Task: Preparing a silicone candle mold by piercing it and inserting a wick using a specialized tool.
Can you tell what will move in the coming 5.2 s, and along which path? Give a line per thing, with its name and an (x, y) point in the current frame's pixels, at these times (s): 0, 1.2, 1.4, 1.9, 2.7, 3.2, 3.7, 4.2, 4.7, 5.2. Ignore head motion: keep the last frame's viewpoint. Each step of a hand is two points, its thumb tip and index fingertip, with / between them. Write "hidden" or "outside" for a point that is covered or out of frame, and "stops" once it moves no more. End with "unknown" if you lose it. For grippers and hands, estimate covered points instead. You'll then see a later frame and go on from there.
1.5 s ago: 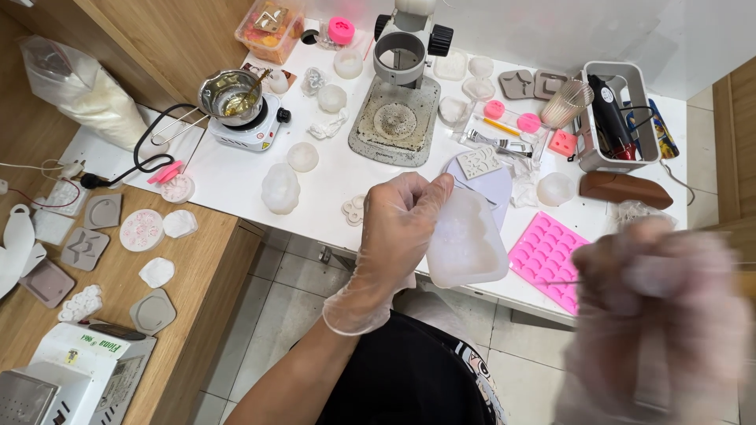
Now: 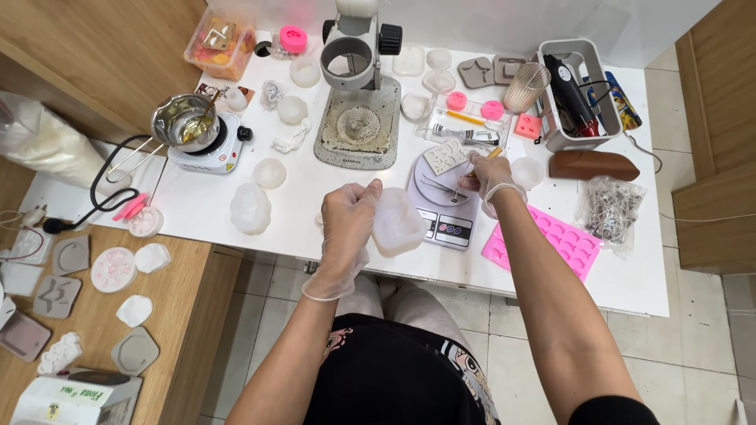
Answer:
translucent square silicone candle mold: (397, 221) (427, 248) (429, 249) (429, 250) (436, 238) (451, 243) (456, 242) (445, 232) (423, 225) (429, 247)
wooden-handled awl: (487, 161) (483, 316) (484, 319) (479, 318) (439, 314) (444, 317) (453, 316) (454, 296) (437, 278) (482, 255)
left hand: (377, 186)/(379, 205) (413, 187)/(415, 217) (415, 185)/(418, 214) (415, 187)/(410, 224) (436, 220)/(429, 198) (447, 290)/(455, 232) (448, 289)/(459, 234) (435, 237)/(428, 207) (406, 193)/(411, 205) (417, 213)/(418, 219)
right hand: (472, 156)/(483, 167) (448, 279)/(453, 282) (453, 272)/(463, 288) (447, 267)/(453, 281) (425, 273)/(426, 275) (425, 271)/(430, 279) (434, 267)/(438, 271) (424, 275)/(445, 266) (409, 258)/(422, 253) (460, 241)/(465, 243)

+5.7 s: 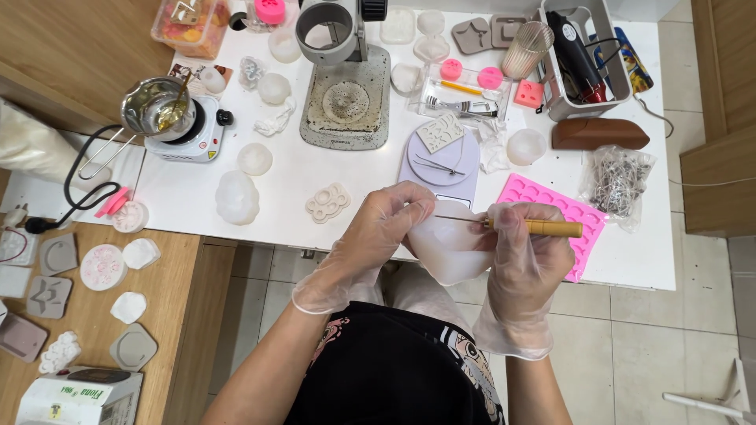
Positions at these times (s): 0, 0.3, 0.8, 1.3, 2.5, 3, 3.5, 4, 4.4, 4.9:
translucent square silicone candle mold: (449, 242) (453, 231) (471, 204) (459, 201) (450, 166) (453, 176) (454, 185) (455, 186) (452, 186) (453, 210)
wooden-handled awl: (515, 224) (516, 216) (537, 193) (538, 187) (497, 159) (493, 168) (495, 174) (489, 174) (499, 179) (491, 180)
candle wick with metal tab: hidden hidden hidden hidden (458, 166) hidden hidden hidden (455, 192) (440, 204)
left hand: (425, 207)/(434, 213) (428, 197)/(435, 206) (451, 170)/(455, 186) (443, 167)/(448, 183) (446, 124)/(450, 138) (449, 124)/(452, 150) (456, 135)/(460, 159) (453, 138)/(456, 160) (442, 134)/(448, 157) (452, 167)/(456, 177)
right hand: (505, 203)/(500, 216) (511, 196)/(502, 211) (570, 178)/(534, 190) (576, 177)/(535, 184) (450, 158)/(449, 169) (462, 161)/(460, 178) (468, 167)/(467, 186) (471, 167)/(469, 184) (476, 161)/(470, 175) (455, 194)/(461, 200)

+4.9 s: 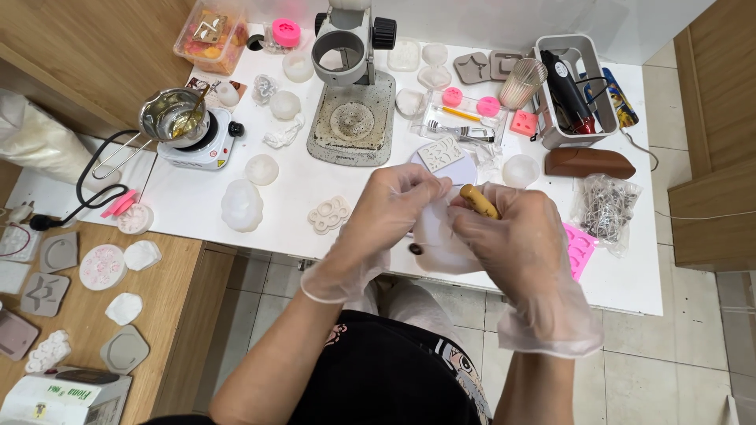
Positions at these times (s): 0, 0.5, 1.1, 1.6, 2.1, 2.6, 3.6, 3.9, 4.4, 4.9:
translucent square silicone candle mold: (444, 230) (434, 235) (422, 251) (423, 244) (420, 249) (411, 219) (405, 215) (413, 215) (416, 237) (421, 229)
wooden-handled awl: (481, 203) (471, 184) (477, 181) (482, 176) (499, 185) (474, 200) (441, 179) (454, 185) (459, 203) (484, 199)
candle wick with metal tab: (432, 224) (425, 238) (430, 247) (433, 230) (432, 238) (417, 221) (421, 226) (424, 225) (423, 243) (421, 238)
left hand: (444, 189)/(448, 199) (436, 221)/(439, 188) (428, 242)/(438, 195) (424, 242)/(431, 223) (420, 251)/(429, 232) (408, 200)/(409, 208) (400, 178)/(406, 209) (401, 168)/(410, 204) (421, 212)/(422, 212) (420, 211)/(426, 204)
right hand: (447, 215)/(452, 221) (434, 201)/(461, 210) (439, 207)/(441, 205) (442, 200)/(443, 203) (444, 209)/(457, 192) (427, 207)/(434, 200) (418, 205)/(426, 202) (420, 207)/(428, 201) (432, 232)/(441, 238) (431, 223)/(442, 209)

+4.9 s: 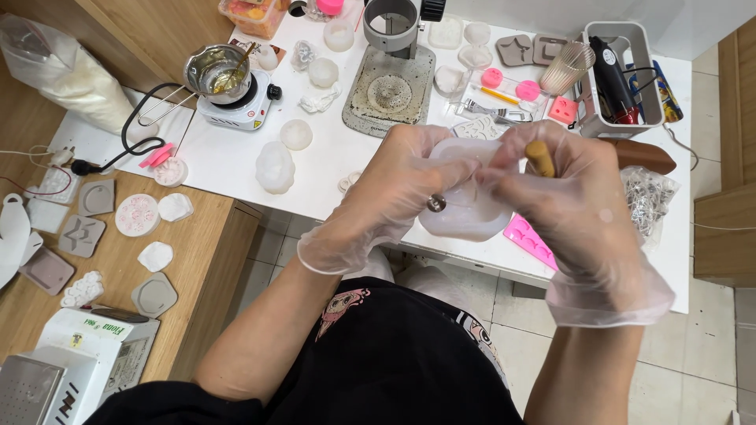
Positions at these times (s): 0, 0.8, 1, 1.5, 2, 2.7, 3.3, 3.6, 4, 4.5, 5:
translucent square silicone candle mold: (468, 191) (468, 217) (461, 213) (465, 215) (460, 212) stops
wooden-handled awl: (541, 162) (556, 155) (580, 157) (613, 222) (573, 228) (554, 238) (551, 241) (541, 243) (544, 249) stops
candle wick with metal tab: (468, 199) (473, 229) (465, 226) (465, 233) (459, 228) (461, 233) stops
left hand: (471, 172)/(475, 167) (464, 207)/(490, 183) (456, 203)/(472, 173) (463, 199)/(479, 170) (452, 192)/(470, 172) (453, 196)/(472, 176) (452, 196)/(472, 175) (450, 197)/(470, 176) (453, 201)/(471, 176) stops
right hand: (481, 184)/(496, 169) (511, 174)/(508, 151) (525, 157)/(527, 162) (557, 212)/(571, 186) (524, 207)/(541, 208) (499, 209)/(521, 213) (497, 206)/(520, 214) (486, 209)/(509, 216) (493, 204)/(513, 215) stops

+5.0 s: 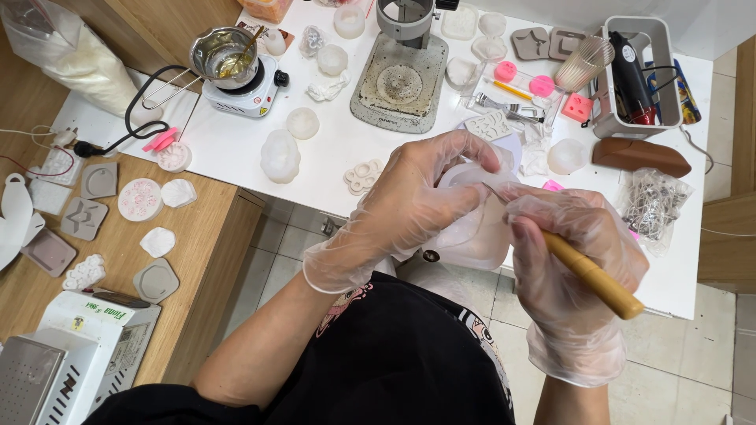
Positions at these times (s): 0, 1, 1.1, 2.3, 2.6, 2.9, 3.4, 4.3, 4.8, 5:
translucent square silicone candle mold: (472, 217) (472, 220) (472, 220) (595, 91) outside outside (723, 54) (699, 100) (679, 107) (696, 102)
candle wick with metal tab: (474, 236) (480, 236) (479, 236) (574, 132) (708, 87) (729, 83) (656, 143) (649, 179) (632, 185) (646, 180)
left hand: (470, 198)/(489, 178) (480, 201)/(489, 180) (479, 199)/(488, 180) (649, 25)/outside outside unknown
right hand: (509, 206)/(529, 216) (520, 205)/(544, 220) (519, 205)/(544, 220) (731, 136)/(734, 137) unknown

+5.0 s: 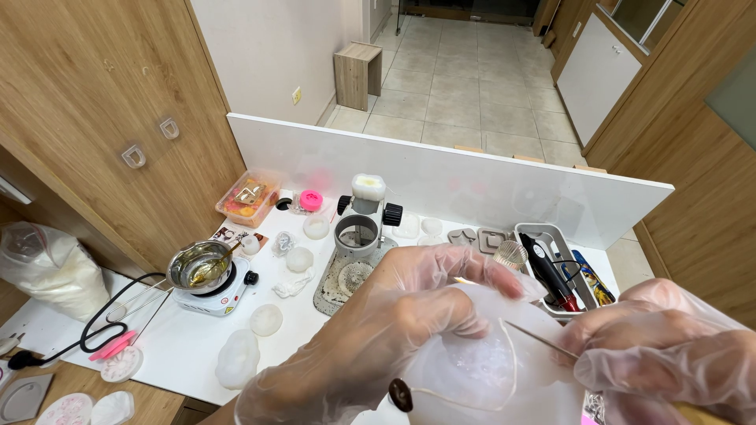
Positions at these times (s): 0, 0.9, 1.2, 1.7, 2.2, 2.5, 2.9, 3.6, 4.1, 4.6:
translucent square silicone candle mold: (494, 364) (490, 385) (487, 396) (484, 405) (439, 314) (375, 305) (365, 324) (358, 349) (390, 370) (399, 395)
wooden-handled awl: (650, 396) (629, 410) (615, 400) (611, 399) (532, 320) (531, 347) (498, 381) (474, 384) hidden hidden
candle wick with metal tab: (496, 407) (498, 420) outside (432, 419) (380, 411) (380, 411) (380, 411) (366, 392) (390, 393) (371, 419)
left hand: (467, 322)/(514, 306) (480, 296)/(461, 344) (477, 305)/(451, 356) (478, 313)/(432, 362) (441, 278)/(441, 288) (373, 278)/(370, 287) (362, 296)/(366, 305) (358, 319)/(363, 329) (383, 328)/(385, 352) (387, 340)/(384, 378)
right hand: (599, 377)/(587, 379) (584, 403)/(579, 405) (602, 405)/(580, 390) (609, 417)/(589, 395) (513, 286)/(514, 292) (519, 352)/(522, 350) (503, 406)/(509, 404) (379, 392)/(388, 391) (449, 362)/(459, 352) (418, 384)/(427, 377)

